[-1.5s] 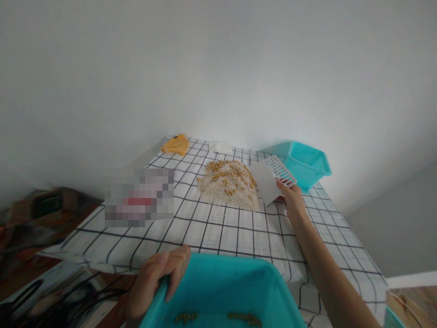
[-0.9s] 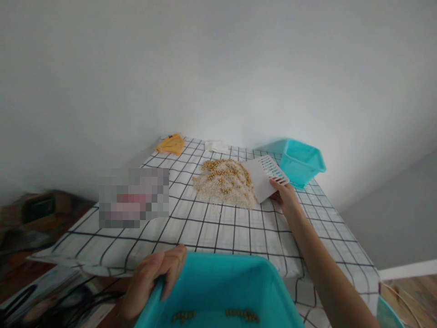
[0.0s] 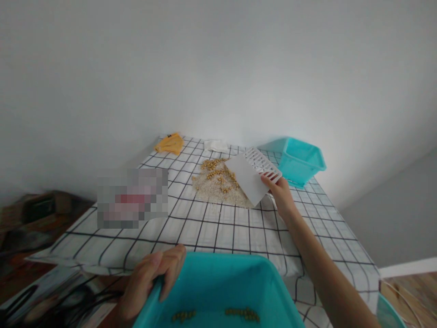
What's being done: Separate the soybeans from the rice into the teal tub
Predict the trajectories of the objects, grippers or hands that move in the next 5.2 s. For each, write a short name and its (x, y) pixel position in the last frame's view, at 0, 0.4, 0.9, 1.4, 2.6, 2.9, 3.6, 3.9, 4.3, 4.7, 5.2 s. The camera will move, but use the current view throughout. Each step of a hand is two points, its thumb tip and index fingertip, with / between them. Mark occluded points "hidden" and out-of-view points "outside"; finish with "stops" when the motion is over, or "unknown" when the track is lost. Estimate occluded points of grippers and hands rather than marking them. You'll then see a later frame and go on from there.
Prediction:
white slotted plastic scraper: (253, 174) (265, 170) (267, 174) (264, 174) (262, 173) (257, 169) (224, 220) (226, 221) (230, 222) (238, 206) (264, 163)
teal plastic tub: (216, 299) (217, 298) (217, 299) (217, 300) (217, 301) (216, 300) (207, 301) (206, 302) (206, 302) (207, 304) (224, 303)
left hand: (162, 249)/(159, 306) (163, 247)/(160, 303) (163, 248)/(161, 304) (162, 249)/(159, 305) (163, 248)/(160, 305) (164, 246)/(159, 304) (152, 246)/(150, 303) (151, 247)/(147, 304) (149, 252)/(145, 308) (150, 249)/(146, 308) (175, 242)/(168, 298)
right hand: (261, 176)/(260, 176) (271, 173)/(270, 173) (273, 177)/(272, 178) (267, 176)/(265, 177) (267, 177)/(265, 178) (265, 174)/(263, 173) (243, 218)/(237, 212) (246, 222)/(242, 217) (249, 222)/(246, 218) (258, 204)/(252, 198) (274, 171)/(273, 169)

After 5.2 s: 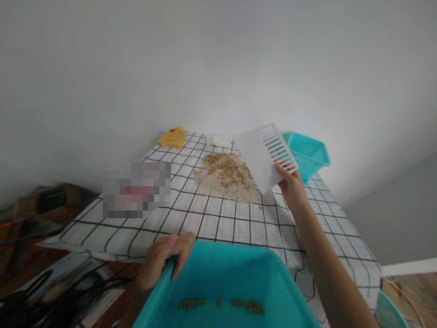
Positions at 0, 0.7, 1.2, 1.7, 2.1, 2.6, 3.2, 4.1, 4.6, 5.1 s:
white slotted plastic scraper: (266, 158) (252, 161) (295, 172) (304, 214) (273, 215) (254, 216) (289, 173) (276, 178) (272, 178) (272, 180)
teal plastic tub: (223, 292) (224, 293) (222, 297) (223, 299) (222, 300) (220, 302) (221, 297) (221, 288) stops
right hand: (275, 166)/(274, 164) (273, 171)/(267, 164) (312, 178)/(311, 177) (318, 218)/(315, 215) (291, 217)/(285, 213) (274, 215)/(267, 211) (299, 176)/(298, 177) (284, 183)/(282, 180) (280, 184)/(277, 181) (281, 184)/(277, 180)

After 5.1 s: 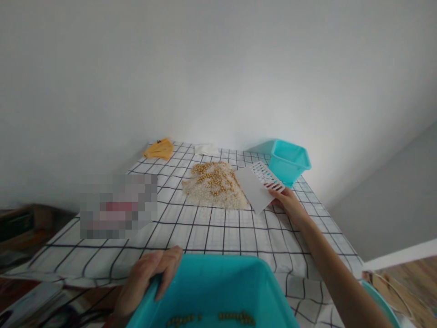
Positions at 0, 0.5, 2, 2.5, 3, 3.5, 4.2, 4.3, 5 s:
white slotted plastic scraper: (259, 186) (257, 185) (253, 187) (252, 189) (250, 192) (252, 189) (247, 203) (247, 203) (245, 208)
teal plastic tub: (212, 302) (212, 300) (212, 302) (213, 303) (213, 304) (213, 306) (207, 309) stops
left hand: (163, 248)/(155, 302) (161, 249)/(154, 303) (161, 250)/(156, 306) (159, 252)/(154, 307) (160, 252)/(154, 308) (159, 253)/(153, 308) (154, 251)/(149, 308) stops
right hand: (268, 190)/(265, 186) (267, 189)/(264, 187) (266, 192)/(262, 188) (265, 193)/(261, 192) (265, 195)/(259, 192) (267, 193)/(263, 189) (263, 203)/(259, 203) (263, 203)/(258, 204) (262, 206)/(256, 207)

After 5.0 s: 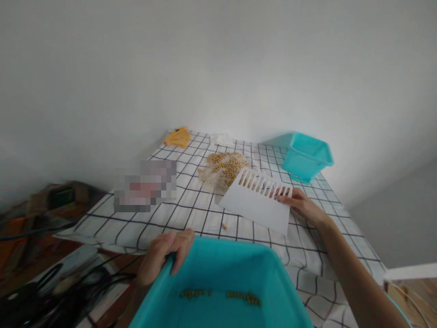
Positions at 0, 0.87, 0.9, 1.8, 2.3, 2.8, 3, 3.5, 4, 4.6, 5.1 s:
white slotted plastic scraper: (259, 200) (260, 199) (260, 199) (256, 201) (245, 197) (238, 215) (239, 214) (263, 174) (265, 173) (261, 176) (259, 177)
teal plastic tub: (221, 288) (220, 288) (220, 288) (207, 286) stops
left hand: (174, 230)/(170, 278) (175, 229)/(169, 278) (174, 229)/(169, 278) (163, 226)/(157, 275) (164, 228)/(155, 276) (162, 229)/(155, 279) stops
right hand: (277, 199)/(270, 199) (277, 198)/(271, 198) (277, 199)/(271, 198) (274, 199)/(266, 199) (262, 193)/(260, 185) (257, 208)/(253, 199) (259, 207)/(256, 198) (280, 176)/(281, 172) (281, 175)/(283, 171) (278, 177)/(280, 173) (276, 178)/(279, 174)

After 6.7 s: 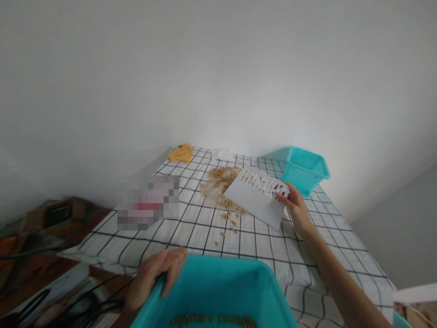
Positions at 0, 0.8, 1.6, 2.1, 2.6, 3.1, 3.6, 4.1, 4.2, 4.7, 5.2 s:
white slotted plastic scraper: (258, 196) (257, 197) (254, 201) (253, 203) (248, 213) (241, 229) (239, 231) (241, 230) (242, 229) (238, 229) (239, 227)
right hand: (275, 193)/(277, 190) (275, 195)/(276, 192) (273, 197)/(274, 195) (272, 198)/(274, 197) (267, 205)/(268, 203) (260, 222)/(257, 218) (258, 223)/(254, 217) (259, 221)/(257, 216) stops

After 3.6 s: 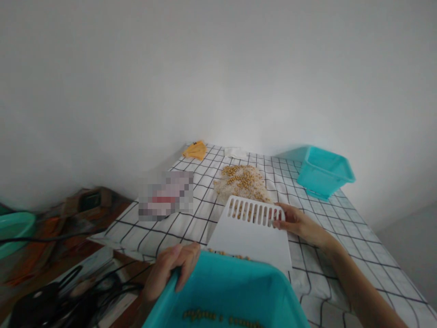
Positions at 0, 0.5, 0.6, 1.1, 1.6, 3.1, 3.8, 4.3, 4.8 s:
white slotted plastic scraper: (252, 231) (253, 230) (255, 229) (250, 228) (251, 227) (253, 223) (256, 227) (278, 188) (269, 199)
right hand: (272, 224)/(267, 218) (273, 222)/(271, 216) (273, 221)/(271, 216) (272, 223)/(269, 217) (272, 219)/(271, 216) (275, 216)/(273, 214) (276, 218)/(274, 215) (297, 191)/(297, 190) (289, 197)/(289, 195)

